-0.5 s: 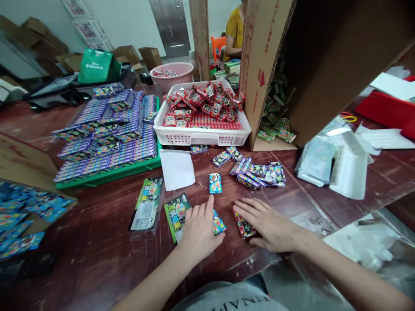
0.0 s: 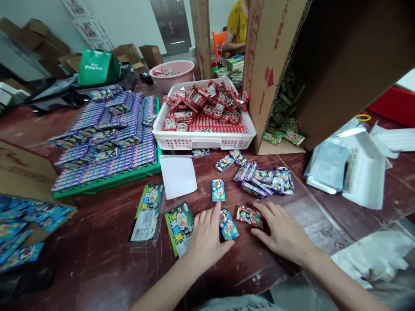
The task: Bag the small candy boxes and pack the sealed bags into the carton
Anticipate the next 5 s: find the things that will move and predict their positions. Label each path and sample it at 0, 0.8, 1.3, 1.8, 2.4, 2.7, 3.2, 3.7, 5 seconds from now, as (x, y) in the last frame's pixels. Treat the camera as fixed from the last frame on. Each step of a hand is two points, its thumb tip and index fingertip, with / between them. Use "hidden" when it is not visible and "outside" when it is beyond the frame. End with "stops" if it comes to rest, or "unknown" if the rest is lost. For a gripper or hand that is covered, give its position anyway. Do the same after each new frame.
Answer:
green printed plastic bag: (180, 232) (180, 232) (180, 232) (180, 232) (180, 232) (180, 232) (180, 232) (172, 240) (141, 267)
blue candy box: (228, 225) (228, 225) (228, 225) (228, 225) (223, 229) (224, 232) (220, 234) (211, 233) (211, 233)
red candy box: (249, 216) (249, 214) (249, 214) (249, 214) (235, 227) (233, 228) (231, 228) (223, 230) (223, 235)
green candy box: hidden hidden (273, 135) (279, 217) (284, 223) (258, 226) (253, 233) (237, 230) (237, 238)
green candy box: hidden hidden hidden (293, 212) (290, 198) (296, 223) stops
left hand: (229, 239)/(223, 203) (226, 243)/(228, 210) (219, 200)/(222, 181) (249, 193)/(244, 177) (236, 240)/(240, 213) (239, 250)/(233, 210) (227, 253)/(223, 210) (196, 272)/(198, 223) (200, 254)/(196, 214)
right hand: (253, 225)/(252, 205) (274, 177)/(275, 160) (272, 138)/(277, 132) (300, 228)/(287, 211) (290, 205)/(306, 197) (256, 233)/(270, 220) (273, 239)/(243, 225) (236, 230)/(231, 198) (233, 256)/(223, 218)

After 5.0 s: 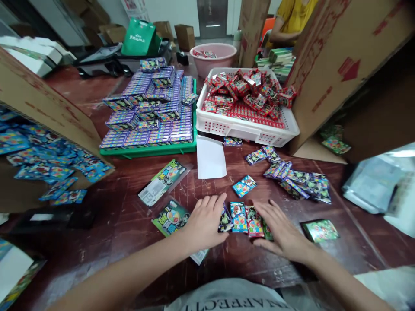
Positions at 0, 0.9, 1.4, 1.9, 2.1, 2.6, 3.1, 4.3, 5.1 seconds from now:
green printed plastic bag: (176, 225) (176, 225) (185, 243) (191, 237) (198, 231) (203, 230) (203, 228) (215, 226) (225, 213)
blue candy box: (239, 217) (236, 217) (235, 222) (235, 231) (234, 231) (233, 227) (237, 218) hidden hidden
red candy box: (254, 221) (251, 223) hidden hidden hidden (249, 225) (253, 222) (245, 223) hidden
green candy box: (268, 227) (268, 218) (268, 213) (264, 220) (263, 217) hidden hidden (257, 226) (241, 197)
purple candy box: (225, 219) (222, 213) (223, 220) (223, 231) hidden hidden hidden hidden hidden
left hand: (227, 233)/(227, 195) (222, 230)/(230, 193) (175, 257)/(201, 229) (195, 256)/(199, 220) (198, 256)/(205, 218) (204, 251)/(212, 215) (205, 248)/(209, 214) (218, 244)/(221, 211) (234, 227)/(218, 194)
right hand: (259, 243)/(256, 206) (247, 241)/(240, 205) (228, 241)/(222, 205) (228, 246)/(217, 216) (232, 258)/(222, 212) (246, 240)/(235, 211) (247, 234)/(237, 205) (255, 252)/(245, 205) (252, 218)/(249, 186)

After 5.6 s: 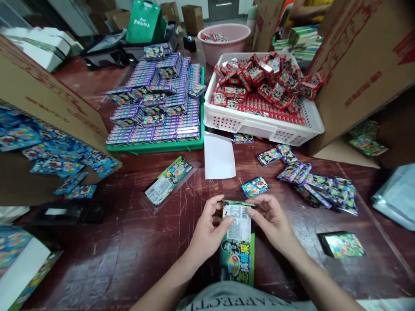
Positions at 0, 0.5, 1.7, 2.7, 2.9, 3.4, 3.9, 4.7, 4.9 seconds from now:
green printed plastic bag: (237, 242) (234, 239) (227, 212) (231, 234) (232, 239) (232, 247) (222, 201) (244, 246) (249, 252)
white sticker sheet: (219, 156) (219, 156) (219, 166) stops
left hand: (231, 218)/(224, 198) (224, 204)/(226, 200) (204, 154)/(207, 152) (221, 204)/(226, 200) (226, 207)/(228, 206) (230, 214)/(229, 211) (198, 213)/(184, 189) (229, 213)/(229, 205) (239, 218)/(241, 218)
right hand: (253, 211)/(253, 201) (246, 209)/(242, 203) (214, 140)/(209, 134) (241, 188)/(238, 168) (239, 207)/(238, 178) (238, 211)/(234, 184) (266, 210)/(290, 185) (258, 215)/(273, 182) (263, 219)/(273, 184)

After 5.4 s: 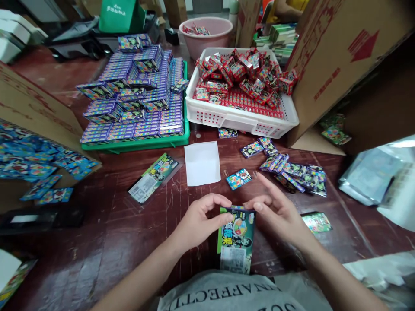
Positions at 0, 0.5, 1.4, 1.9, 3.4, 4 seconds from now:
green printed plastic bag: (236, 240) (236, 241) (71, 273) stops
green printed plastic bag: (153, 178) (153, 178) (153, 214) (169, 237) (193, 235) (192, 225)
left hand: (231, 216)/(230, 210) (231, 214)/(231, 210) (128, 218)/(129, 207) (154, 232)/(149, 221) (195, 227)/(195, 223) (181, 218)/(172, 204)
right hand: (256, 205)/(258, 174) (240, 211)/(237, 209) (146, 242)/(144, 215) (177, 262)/(158, 239) (210, 210)/(207, 204) (223, 184)/(224, 179)

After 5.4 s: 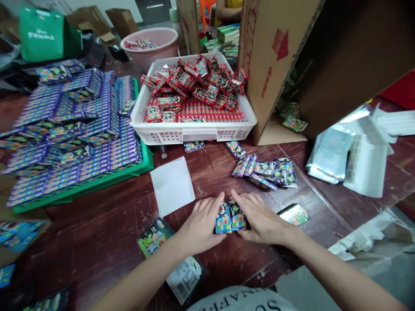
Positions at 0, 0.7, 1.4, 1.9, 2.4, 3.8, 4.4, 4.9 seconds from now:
green printed plastic bag: (169, 259) (169, 259) (169, 259) (169, 259) (169, 259) (167, 277) (170, 268) (176, 262)
blue candy box: (223, 219) (222, 217) (227, 219) (227, 219) (227, 219) (211, 237) (197, 256) hidden
green candy box: (294, 215) (282, 217) (274, 216) (289, 217) (289, 229) (264, 214) (251, 218) (249, 213)
purple candy box: (238, 216) (233, 215) (235, 220) (235, 220) hidden (233, 227) (221, 241) (219, 238)
red candy box: hidden hidden hidden (264, 230) (265, 222) hidden hidden (232, 240)
left hand: (225, 234)/(227, 194) (231, 240)/(232, 203) (208, 116)/(199, 114) (274, 235)/(273, 231) (271, 235)/(268, 200) (182, 287)/(176, 249) (185, 279)/(186, 236) (191, 278)/(189, 233)
right hand: (244, 229)/(233, 192) (291, 229)/(281, 210) (285, 234)/(281, 201) (285, 227)/(291, 200) (294, 244)/(290, 212) (223, 242)/(211, 209) (224, 278)/(202, 224) (226, 256)/(209, 224)

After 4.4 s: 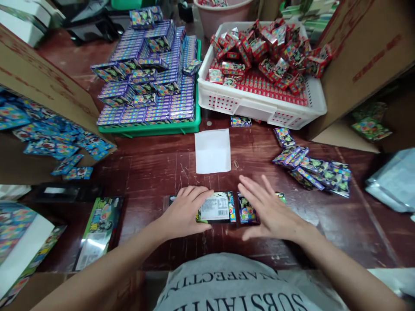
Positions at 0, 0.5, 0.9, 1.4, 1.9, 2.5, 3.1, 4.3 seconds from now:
green printed plastic bag: (204, 208) (208, 206) (212, 203) (216, 202) (219, 200) (221, 202) (222, 201) (200, 219)
green candy box: (280, 200) (279, 196) (279, 193) (272, 208) (265, 205) (256, 201) (252, 192) hidden
red candy box: hidden (259, 210) (257, 209) (257, 205) (251, 202) hidden hidden hidden
left hand: (207, 224)/(215, 192) (212, 225)/(218, 191) (217, 220)/(222, 189) (216, 218)/(225, 188) (223, 218)/(229, 187) (225, 218)/(233, 189) (227, 216)/(227, 183) (190, 188)/(193, 188)
right hand: (244, 236)/(238, 186) (249, 221)/(241, 190) (244, 220)/(238, 188) (264, 222)/(254, 193) (252, 220)/(245, 190) (265, 218)/(257, 188) (261, 205)/(244, 178) (215, 189)/(213, 188)

